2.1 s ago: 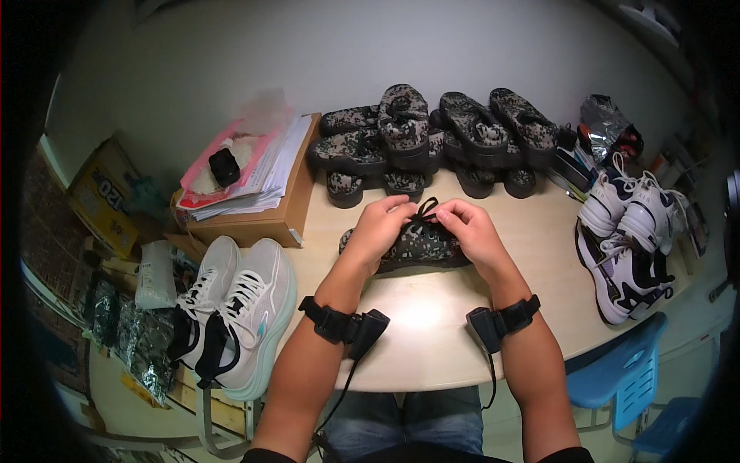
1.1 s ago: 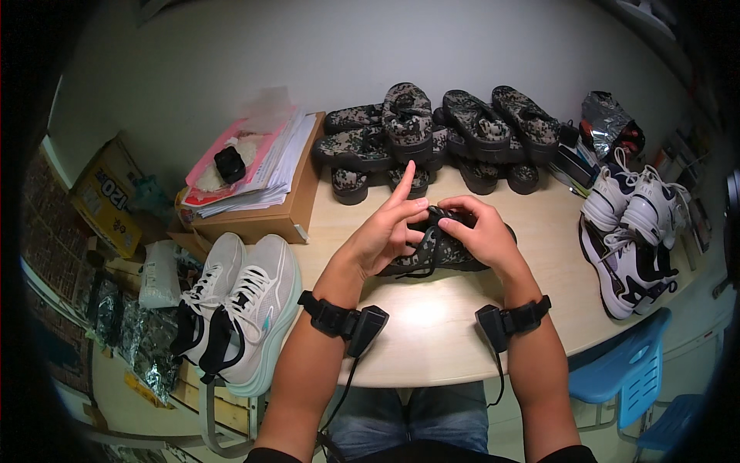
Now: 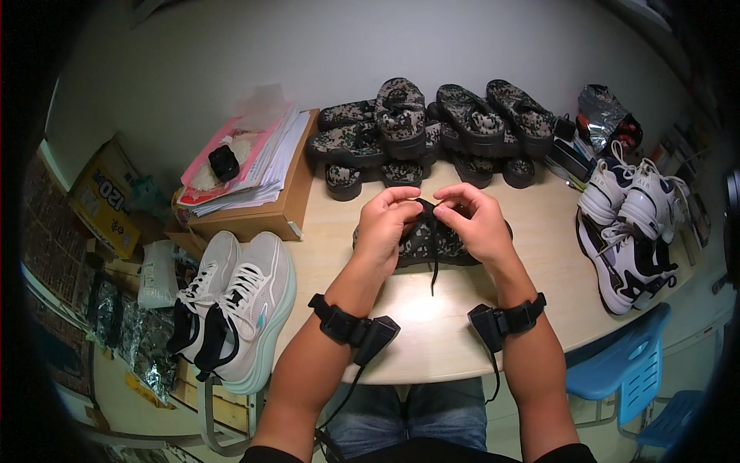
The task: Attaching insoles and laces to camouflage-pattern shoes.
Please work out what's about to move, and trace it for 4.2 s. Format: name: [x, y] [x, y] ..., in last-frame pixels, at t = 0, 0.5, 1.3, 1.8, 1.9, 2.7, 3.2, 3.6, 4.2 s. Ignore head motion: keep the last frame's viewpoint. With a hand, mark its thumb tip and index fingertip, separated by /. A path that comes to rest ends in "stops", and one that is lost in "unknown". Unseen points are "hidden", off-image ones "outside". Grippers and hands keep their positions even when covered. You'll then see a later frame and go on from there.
black shoelace: [431, 219] [437, 207] [460, 203] [451, 206] [442, 202] [413, 193] [375, 211] [422, 218] [443, 216]
left hand: [420, 205]/[417, 192] [409, 200]/[425, 198] [436, 220]/[434, 221] [436, 209]/[434, 218] [430, 203]/[430, 212] [386, 178]/[392, 155] [346, 175]/[318, 155] [406, 204]/[398, 201] [432, 209]/[417, 226]
right hand: [437, 208]/[437, 200] [462, 192]/[454, 189] [541, 180]/[515, 158] [497, 184]/[475, 162] [482, 189]/[463, 168] [451, 204]/[446, 188] [445, 217]/[439, 207] [448, 215]/[448, 217] [453, 205]/[447, 218]

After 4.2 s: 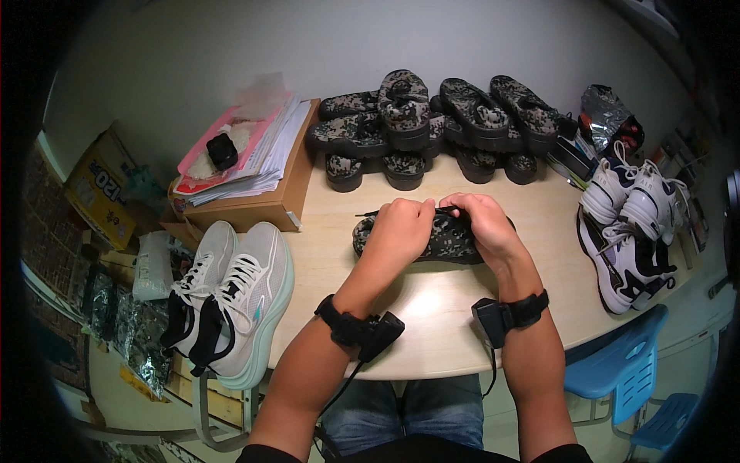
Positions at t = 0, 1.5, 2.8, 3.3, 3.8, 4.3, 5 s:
black shoelace: [444, 210] [478, 206] [455, 199] [455, 200] [463, 198] [489, 183] [454, 205]
left hand: [433, 203]/[418, 219] [441, 222]/[432, 190] [435, 236]/[440, 192] [436, 211]/[430, 209] [434, 211]/[432, 207] [437, 214]/[431, 208] [442, 235]/[439, 221]
right hand: [454, 199]/[448, 212] [535, 162]/[521, 147] [445, 218]/[453, 221] [459, 196]/[452, 205] [506, 166]/[505, 181] [540, 161]/[527, 162] [457, 225]/[448, 210]

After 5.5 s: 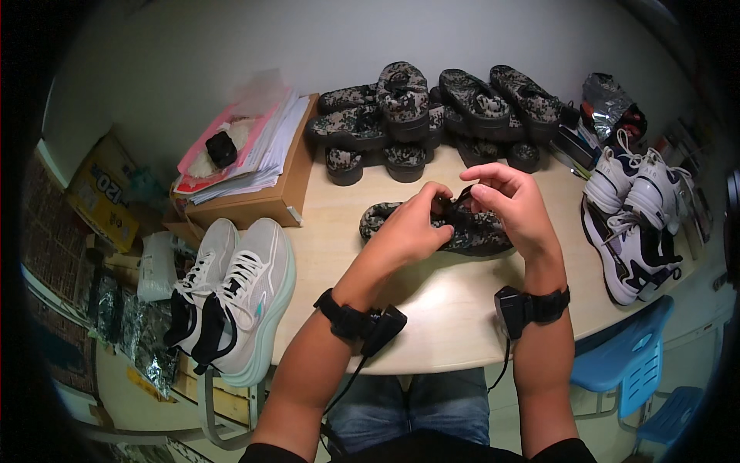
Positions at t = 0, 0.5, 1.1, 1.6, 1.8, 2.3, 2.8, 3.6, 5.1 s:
black shoelace: [462, 197] [440, 182] [362, 201] [359, 203] [359, 203] [359, 203] [443, 203] [467, 178] [454, 202]
left hand: [450, 231]/[444, 202] [410, 172]/[416, 179] [333, 178]/[327, 172] [430, 204]/[433, 196] [430, 222]/[431, 212] [439, 249]/[433, 207] [439, 240]/[427, 194] [441, 233]/[422, 180] [440, 211]/[434, 218]
right hand: [471, 191]/[463, 179] [513, 171]/[481, 151] [466, 185]/[459, 190] [456, 221]/[453, 215] [457, 233]/[458, 226] [455, 214]/[457, 212] [450, 203]/[453, 204] [499, 162]/[484, 165] [460, 212]/[456, 202]

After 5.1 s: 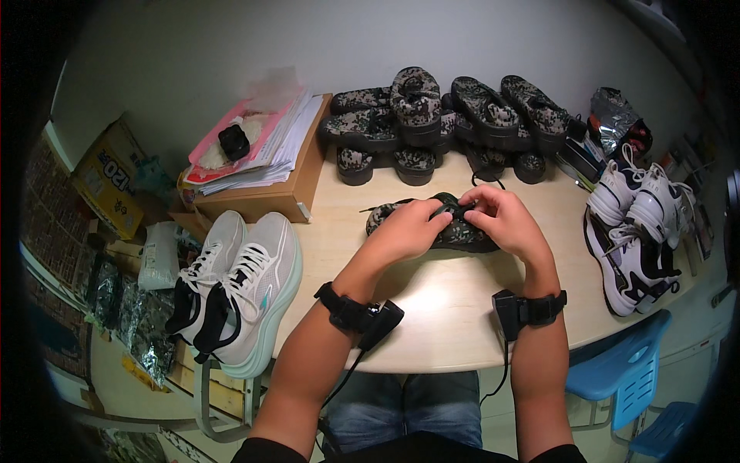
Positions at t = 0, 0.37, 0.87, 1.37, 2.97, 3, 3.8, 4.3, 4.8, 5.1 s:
black shoelace: [465, 205] [460, 209] [464, 204] [471, 196] [459, 205] [460, 204] [464, 201] [466, 213] [492, 188] [495, 192]
right hand: [467, 217]/[464, 208] [464, 219]/[464, 215] [468, 206]/[468, 199] [475, 197]/[476, 190] [458, 213]/[462, 203] [458, 213]/[462, 204] [459, 206]/[469, 201] [457, 218]/[462, 212] [525, 167]/[526, 173] [527, 168]/[527, 169]

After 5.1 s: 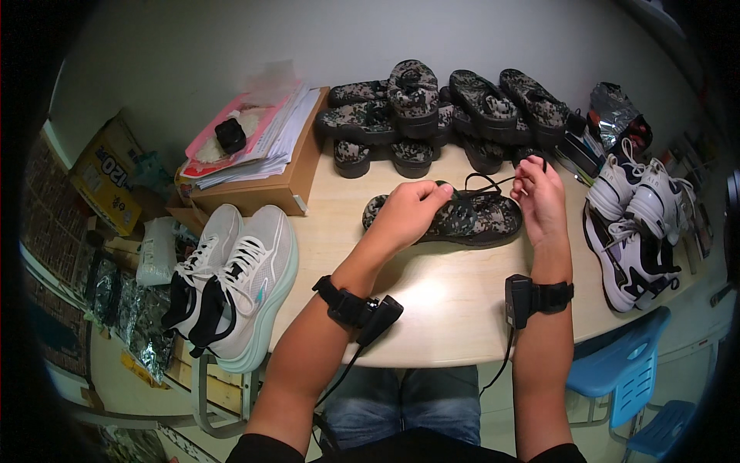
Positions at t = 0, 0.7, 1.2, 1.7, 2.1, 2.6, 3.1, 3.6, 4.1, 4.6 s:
black shoelace: [491, 184] [465, 182] [472, 201] [457, 197] [421, 173] [361, 201] [356, 196] stops
left hand: [446, 195]/[439, 206] [453, 230]/[457, 190] [453, 228]/[460, 194] [452, 228]/[456, 214] [413, 164]/[421, 176] [353, 166]/[341, 174] [439, 199]/[437, 191] [452, 234]/[447, 202] [452, 230]/[441, 202] [451, 226]/[437, 202]
right hand: [525, 161]/[524, 161] [502, 168]/[472, 186] [484, 208]/[481, 213] [475, 183]/[469, 183] [515, 157]/[503, 142] [466, 198]/[469, 201] [466, 195]/[474, 207] [473, 191]/[478, 208] [469, 200]/[474, 212] [474, 196]/[478, 206]

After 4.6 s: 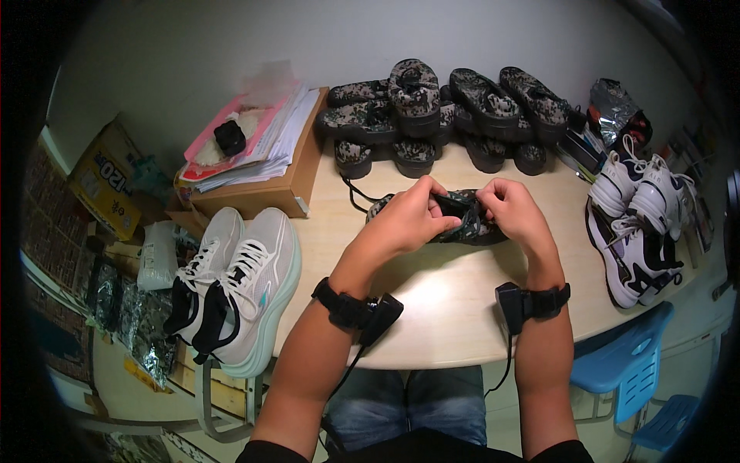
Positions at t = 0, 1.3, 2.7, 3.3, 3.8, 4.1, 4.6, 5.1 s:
black shoelace: [360, 194] [454, 201] [463, 191] [460, 198] [461, 204] [460, 200] [500, 203] [468, 195]
left hand: [456, 226]/[440, 201] [443, 203]/[442, 188] [442, 198]/[444, 184] [442, 199]/[445, 188] [440, 198]/[443, 185] [441, 198]/[445, 187] [440, 196]/[445, 186] [448, 199]/[440, 197]
right hand: [478, 195]/[481, 205] [466, 207]/[468, 207] [480, 186]/[470, 174] [469, 203]/[466, 199] [499, 176]/[494, 162] [470, 203]/[465, 197] [529, 161]/[524, 157] [482, 193]/[479, 187]

